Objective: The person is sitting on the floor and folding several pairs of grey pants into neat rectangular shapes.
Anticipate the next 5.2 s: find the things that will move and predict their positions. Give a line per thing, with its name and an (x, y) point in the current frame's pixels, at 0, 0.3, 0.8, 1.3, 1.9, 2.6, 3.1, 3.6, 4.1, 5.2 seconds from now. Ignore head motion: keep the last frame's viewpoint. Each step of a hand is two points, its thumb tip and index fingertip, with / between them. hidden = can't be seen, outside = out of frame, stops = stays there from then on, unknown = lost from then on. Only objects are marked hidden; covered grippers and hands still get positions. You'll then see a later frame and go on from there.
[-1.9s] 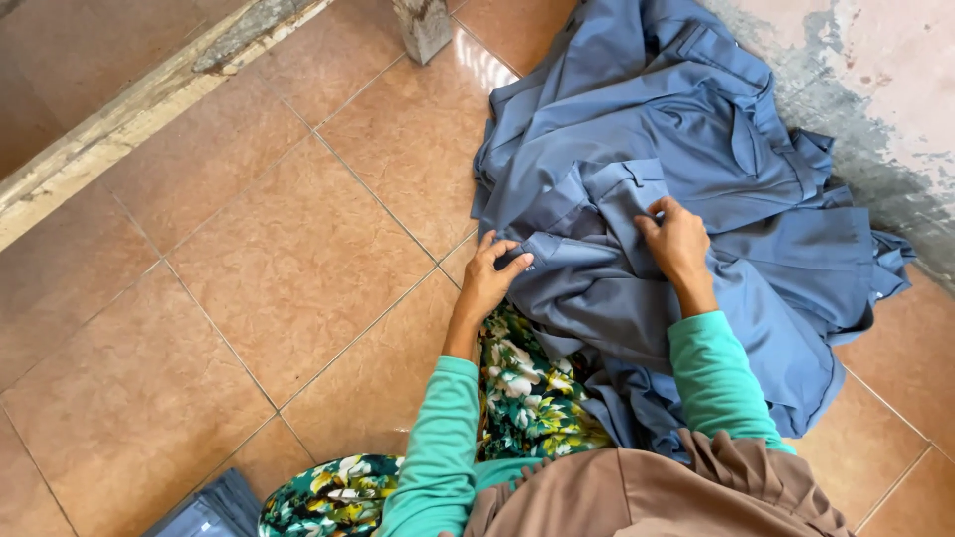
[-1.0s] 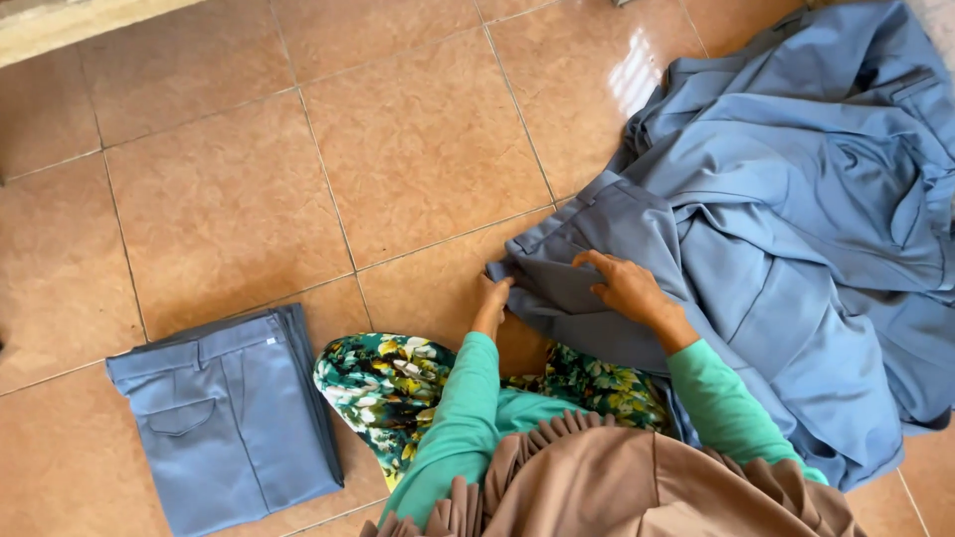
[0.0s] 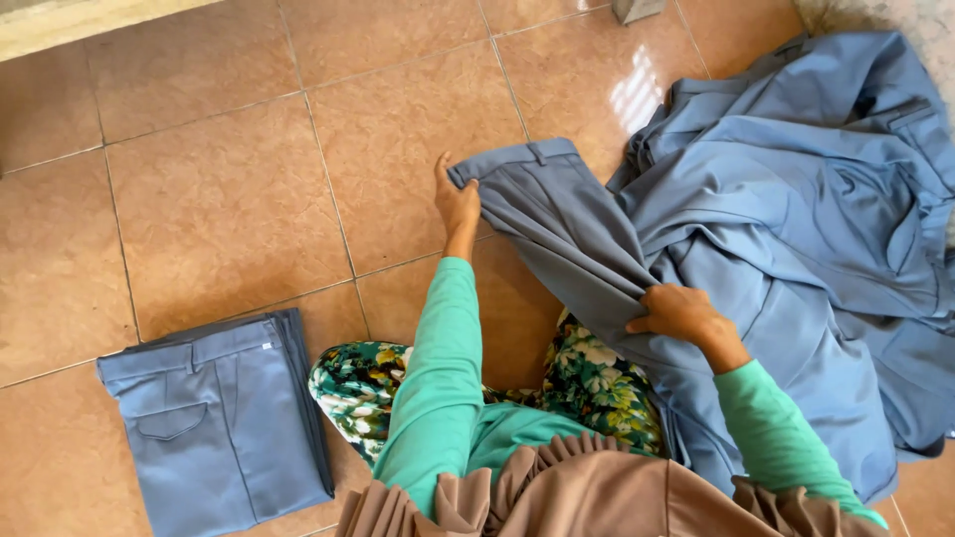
grey-blue pants: (619, 291) (545, 207) (459, 275) (459, 263) (447, 267) (424, 218) (378, 237) (353, 246) (364, 240) (384, 253)
left hand: (474, 180)/(446, 152) (391, 188)/(356, 176) (270, 292)/(224, 310) (408, 248)/(439, 287) (444, 252)/(444, 276) (322, 202)/(331, 219) (218, 298)/(234, 281) (337, 300)/(310, 322) (340, 282)/(343, 281) (333, 304)/(331, 305)
right hand: (627, 323)/(649, 316) (583, 199)/(594, 198) (490, 272)/(490, 269) (489, 251)/(488, 244) (470, 304)/(470, 297) (532, 239)/(517, 226) (469, 287)/(450, 284) (491, 266)/(515, 259) (510, 224)/(525, 211) (542, 256)/(562, 238)

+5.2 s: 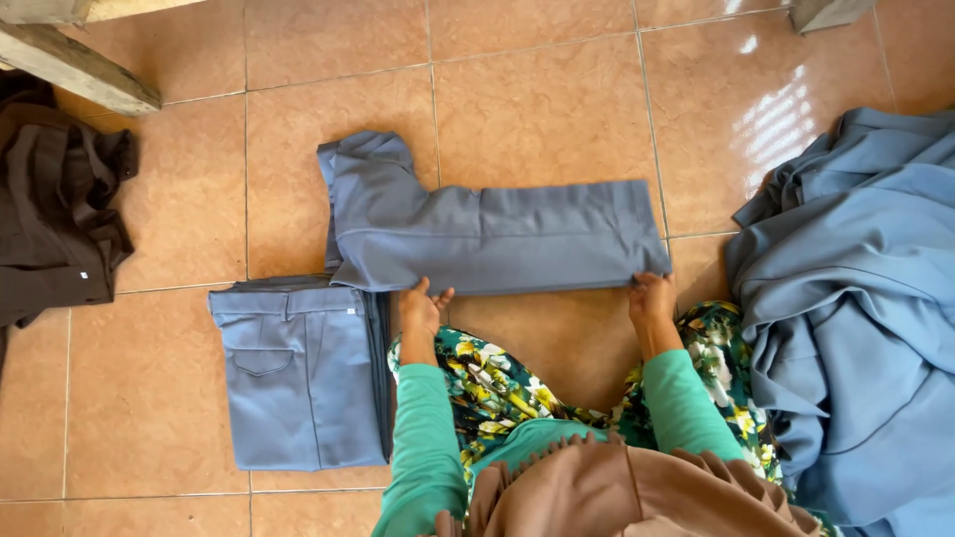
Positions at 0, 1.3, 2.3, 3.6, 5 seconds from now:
grey-blue pants: (477, 236) (492, 234) (483, 245) (519, 202) (589, 244)
left hand: (420, 276)/(418, 276) (479, 281)/(473, 285) (484, 295)/(480, 307) (597, 252)/(604, 244) (607, 317)/(611, 303)
right hand: (640, 271)/(667, 255) (650, 238)/(662, 234) (638, 256)/(655, 254) (658, 179)/(679, 128) (655, 235)/(663, 205)

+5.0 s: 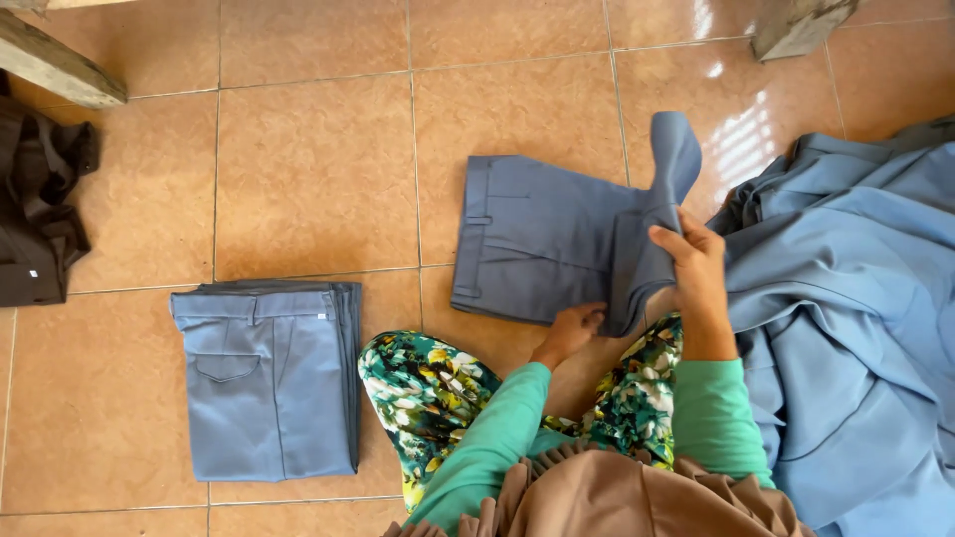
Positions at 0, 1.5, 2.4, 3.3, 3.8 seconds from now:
grey-blue pants: (582, 242) (506, 279) (540, 274) (501, 296) (246, 351)
left hand: (594, 315)/(598, 302) (486, 325)/(479, 317) (520, 340)/(523, 357) (449, 336)/(441, 320) (268, 447)/(247, 442)
right hand: (649, 232)/(657, 204) (586, 350)/(567, 307) (567, 333)/(555, 332) (587, 244)/(591, 245) (306, 278)/(330, 252)

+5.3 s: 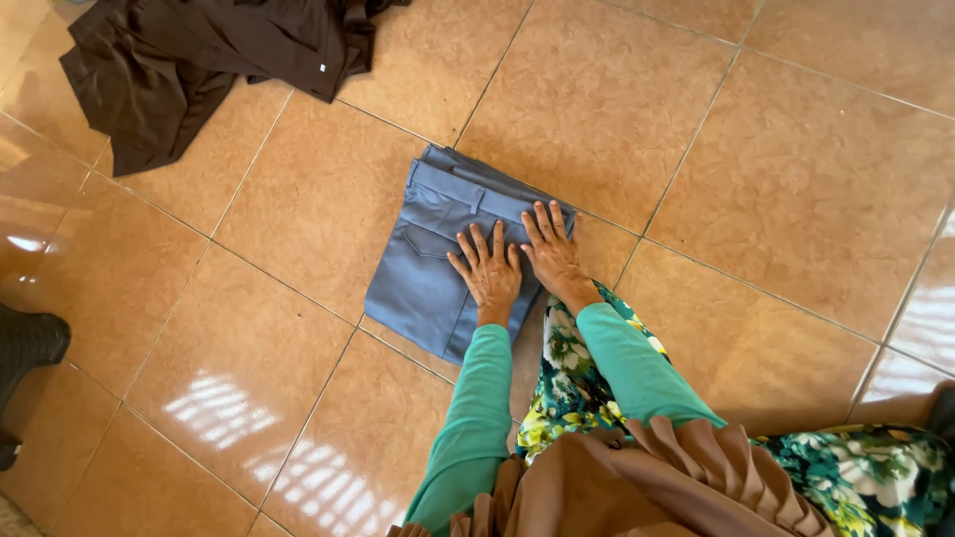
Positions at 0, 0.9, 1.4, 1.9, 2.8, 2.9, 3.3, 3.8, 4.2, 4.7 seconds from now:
left hand: (513, 246)/(499, 221) (744, 285)/(750, 249) (933, 410)/outside outside outside outside outside outside/(954, 430) outside/(954, 365) outside
right hand: (525, 244)/(525, 211) (767, 294)/(803, 270) outside outside outside outside outside outside outside outside

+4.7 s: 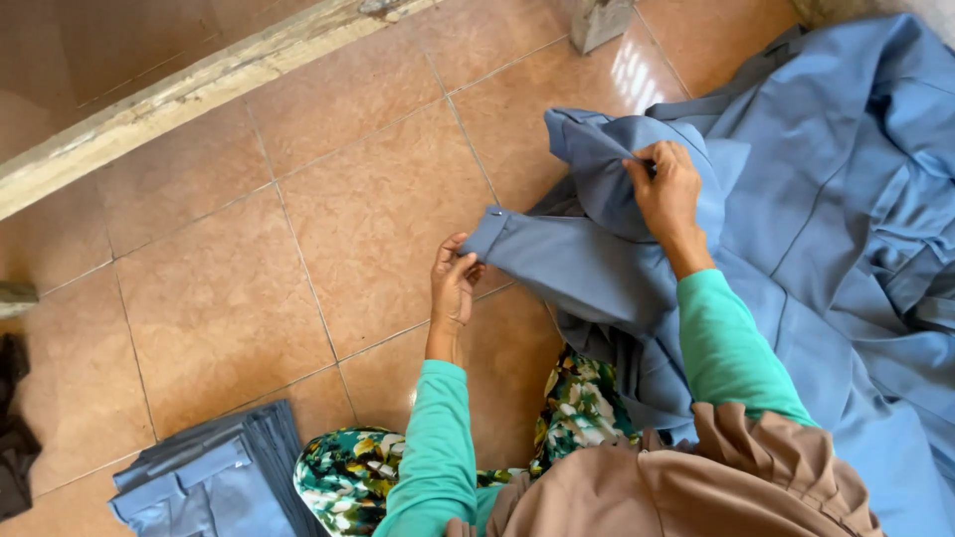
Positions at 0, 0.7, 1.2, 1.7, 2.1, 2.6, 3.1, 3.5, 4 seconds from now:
grey-blue pants: (627, 246) (509, 279) (498, 289) (497, 288) (435, 318) (431, 317) (407, 306) (394, 307) (369, 322)
left hand: (476, 256)/(465, 236) (372, 388)/(353, 383) (379, 393)/(364, 388) (378, 380)/(366, 386) (268, 392)/(251, 411) (383, 364)/(396, 376) (318, 342)/(330, 352) (256, 347)/(266, 360) (314, 360)/(337, 382)
right hand: (623, 168)/(638, 164) (414, 364)/(401, 365) (379, 343)/(366, 335) (410, 405)/(381, 385) (402, 390)/(395, 387) (388, 393)/(387, 393) (409, 369)/(403, 367) (431, 364)/(420, 359) (438, 368)/(430, 361)

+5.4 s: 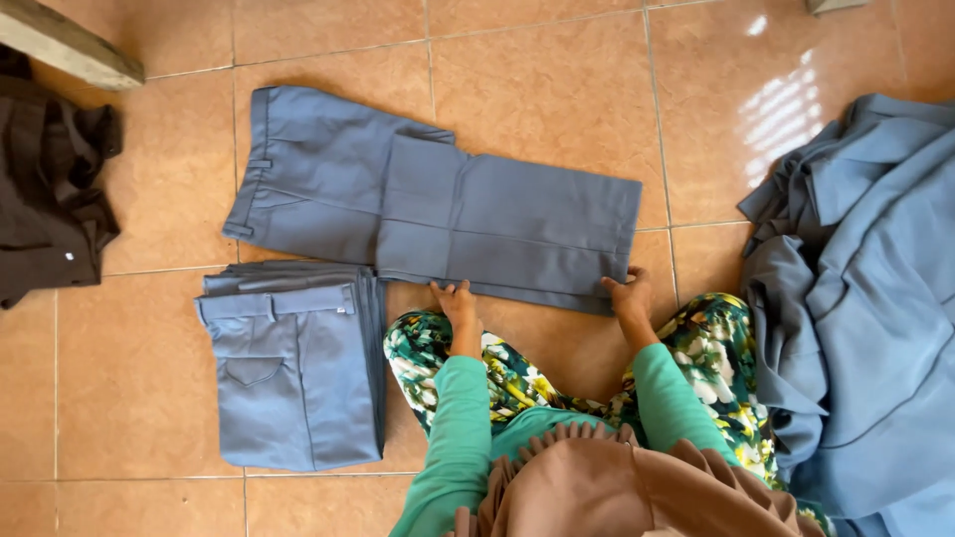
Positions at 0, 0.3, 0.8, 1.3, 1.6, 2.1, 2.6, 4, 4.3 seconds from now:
grey-blue pants: (448, 212) (444, 213) (428, 208) (430, 212) (426, 216) (526, 228) (519, 213) (567, 215) (592, 221)
left hand: (467, 278)/(431, 282) (436, 255)/(441, 265) (416, 261)/(408, 270) (423, 276)/(404, 279) (415, 276)/(374, 272) (493, 270)/(493, 251) (626, 312)/(632, 292) (567, 291)/(564, 268) (579, 287)/(591, 287)
right hand: (604, 277)/(626, 268) (590, 249)/(598, 231) (591, 285)/(606, 267) (599, 276)/(620, 271) (584, 273)/(607, 266) (782, 250)/(780, 212) (726, 206)/(738, 145) (714, 226)/(738, 188) (597, 228)/(614, 188)

